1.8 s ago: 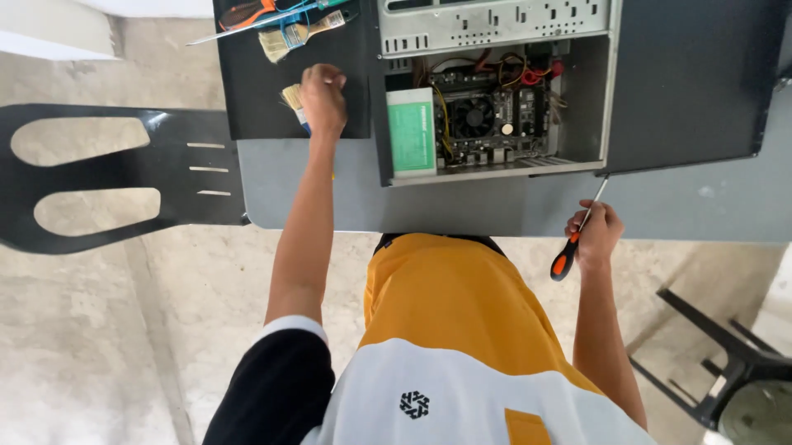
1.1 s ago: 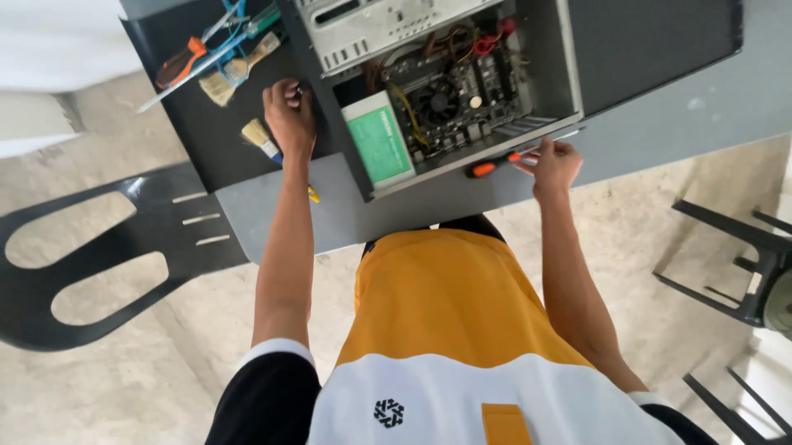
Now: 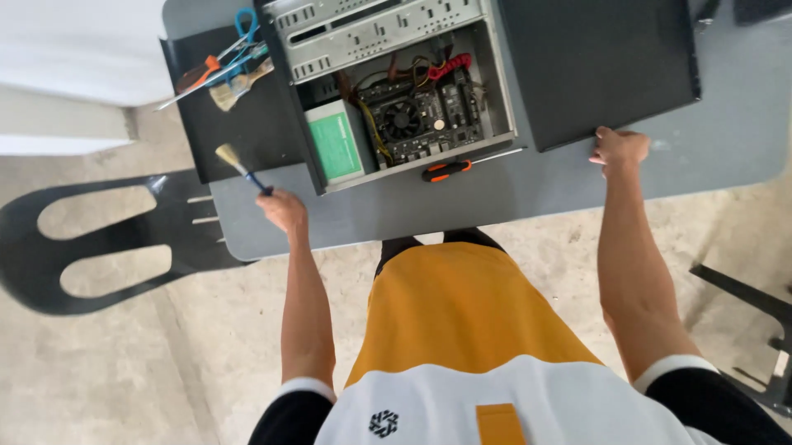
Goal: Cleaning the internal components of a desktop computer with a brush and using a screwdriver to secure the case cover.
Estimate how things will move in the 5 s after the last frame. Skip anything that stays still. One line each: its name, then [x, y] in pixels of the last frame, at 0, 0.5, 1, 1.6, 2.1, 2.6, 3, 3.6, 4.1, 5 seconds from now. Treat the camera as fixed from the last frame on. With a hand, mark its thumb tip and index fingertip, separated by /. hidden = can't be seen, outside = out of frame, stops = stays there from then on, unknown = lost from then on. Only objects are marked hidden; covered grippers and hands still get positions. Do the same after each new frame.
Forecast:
paintbrush with blue and yellow handle: [251, 178] [331, 132] [470, 188] [443, 192] [407, 201] outside outside [301, 15] [330, 30] [316, 107]
black vented case side cover: [600, 62] [590, 30] stops
left hand: [267, 186]/[263, 183] [344, 171]/[341, 151] [403, 124]/[407, 131] [420, 140]/[383, 161] [421, 144]/[392, 161] [416, 122]/[407, 146] [319, 72]/[282, 46] [283, 66]/[276, 49] [278, 82]/[273, 57] [303, 53]/[288, 61]
right hand: [600, 136]/[624, 136] [484, 154]/[492, 119] [500, 184]/[475, 184] [461, 189]/[442, 180] [433, 162]/[409, 178] outside outside outside/[313, 3] [320, 18]/[332, 30] [321, 110]/[336, 128]

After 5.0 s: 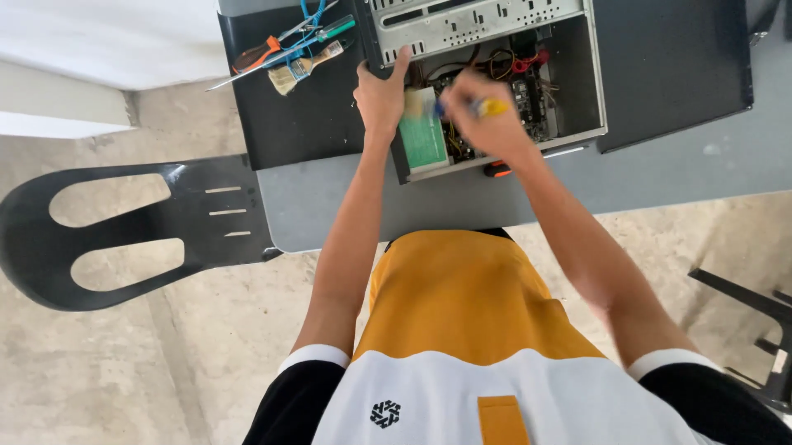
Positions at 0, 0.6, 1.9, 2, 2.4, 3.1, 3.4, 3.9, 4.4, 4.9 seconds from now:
paintbrush with blue and yellow handle: [452, 109] [481, 109] [504, 123] [498, 106] [494, 111] [510, 108] [506, 111] [595, 96] [578, 110] [579, 119]
left hand: [407, 53]/[371, 60] [401, 73]/[366, 68] [394, 84]/[354, 66] [395, 84]/[356, 65] [395, 83]/[372, 60] [394, 79]/[372, 60] [392, 76]/[373, 58] [457, 84]/[454, 77] [477, 60]/[476, 49] [487, 66]/[485, 70]
right hand: [435, 111]/[448, 130] [470, 105]/[478, 124] [491, 109]/[491, 115] [488, 108]/[491, 116] [482, 111]/[487, 122] [500, 95]/[506, 110] [498, 103]/[500, 117] [595, 80]/[583, 93] [578, 94]/[574, 105] [573, 97]/[567, 116]

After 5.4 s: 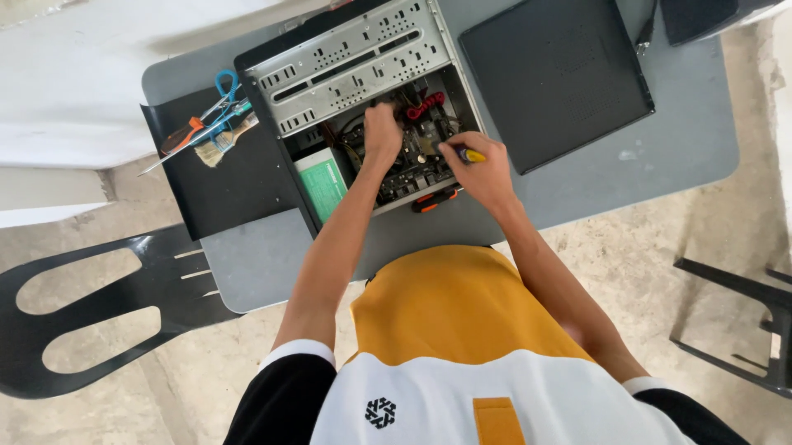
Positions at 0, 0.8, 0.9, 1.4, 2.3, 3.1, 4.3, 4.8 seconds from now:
paintbrush with blue and yellow handle: [453, 151] [406, 147] [402, 143] [578, 196] [603, 177] stops
black vented case side cover: [556, 78] [556, 78] [556, 78] [556, 78] [569, 84] [556, 95] [712, 1] [546, 50]
left hand: [393, 123]/[400, 118] [378, 164]/[380, 160] [377, 161]/[380, 157] [452, 183]/[464, 176] [560, 189]/[558, 172] [552, 194]/[551, 179] [601, 90]/[562, 101] unknown
right hand: [442, 142]/[445, 147] [403, 136]/[408, 140] [398, 143]/[405, 145] [596, 167]/[581, 192] [646, 121]/[654, 132] [652, 127]/[651, 116] outside/[787, 63] unknown

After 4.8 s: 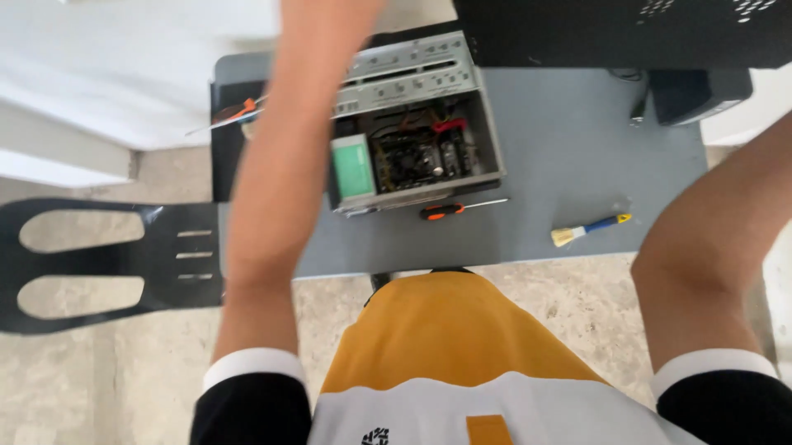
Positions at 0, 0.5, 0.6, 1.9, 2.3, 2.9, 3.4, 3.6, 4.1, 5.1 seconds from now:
black vented case side cover: [572, 65] [452, 88] [440, 98] [407, 114] [411, 115] [411, 111] [410, 118] [411, 119] [412, 114] [428, 123]

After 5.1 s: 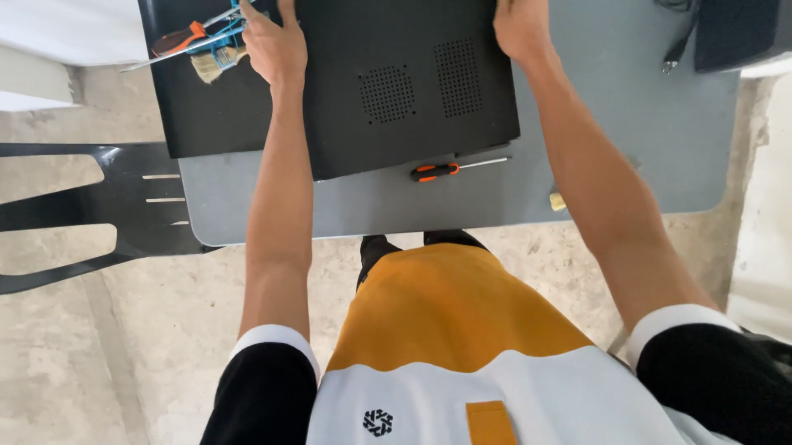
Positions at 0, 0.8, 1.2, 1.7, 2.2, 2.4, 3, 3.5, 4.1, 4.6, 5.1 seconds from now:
screwdriver with black and orange handle: [458, 167] [458, 167] [458, 167] [451, 157] [455, 165] [474, 187] [457, 283] [456, 273] [418, 268] [380, 262] [370, 247]
black vented case side cover: [402, 68] [395, 147] stops
small metal screw: hidden hidden [422, 291] hidden hidden hidden [414, 255] [416, 259] [386, 241] [352, 234] [343, 215]
left hand: outside [336, 144]/[327, 138] [424, 292]/[422, 285] [421, 317]/[419, 305] [390, 295]/[388, 281] [387, 275]/[383, 259] [405, 254]/[409, 249] [410, 260]/[413, 252] [385, 238]/[383, 231] [339, 231]/[337, 226] [338, 174]/[294, 194]
right hand: outside [461, 213]/[465, 215] [420, 297]/[424, 298] [461, 172]/[464, 181] [474, 178]/[462, 181] [483, 197]/[472, 198] [459, 319]/[449, 303] [466, 311]/[452, 295] [414, 288]/[407, 283] [370, 276]/[363, 271] [357, 258]/[348, 254]

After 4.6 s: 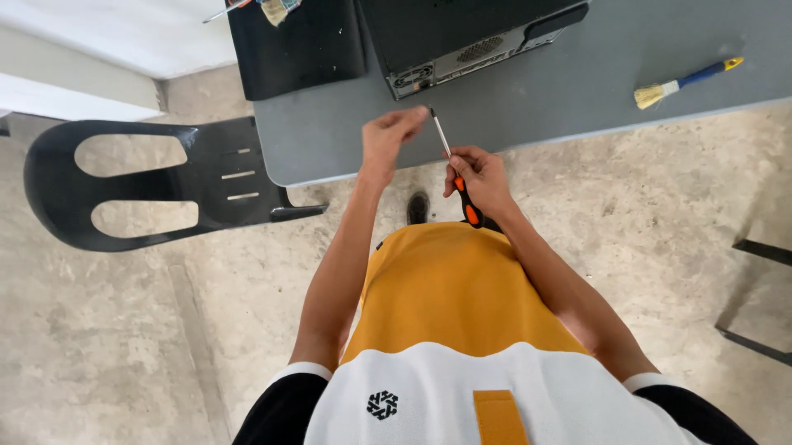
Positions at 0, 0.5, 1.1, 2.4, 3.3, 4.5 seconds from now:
screwdriver with black and orange handle: [455, 169] [443, 154] [441, 147] [440, 143] [439, 145] [430, 148]
small metal screw: [432, 111] [423, 91] [419, 80] [418, 80] [418, 79] hidden
left hand: [420, 106]/[415, 112] [414, 53]/[373, 77] [418, 51]/[377, 74] [420, 53]/[372, 74] [421, 55]/[373, 74] [434, 147]/[447, 157]
right hand: [453, 157]/[444, 153] [439, 137]/[428, 138] [432, 123]/[424, 124] [421, 108]/[428, 112] [421, 94]/[421, 102] outside

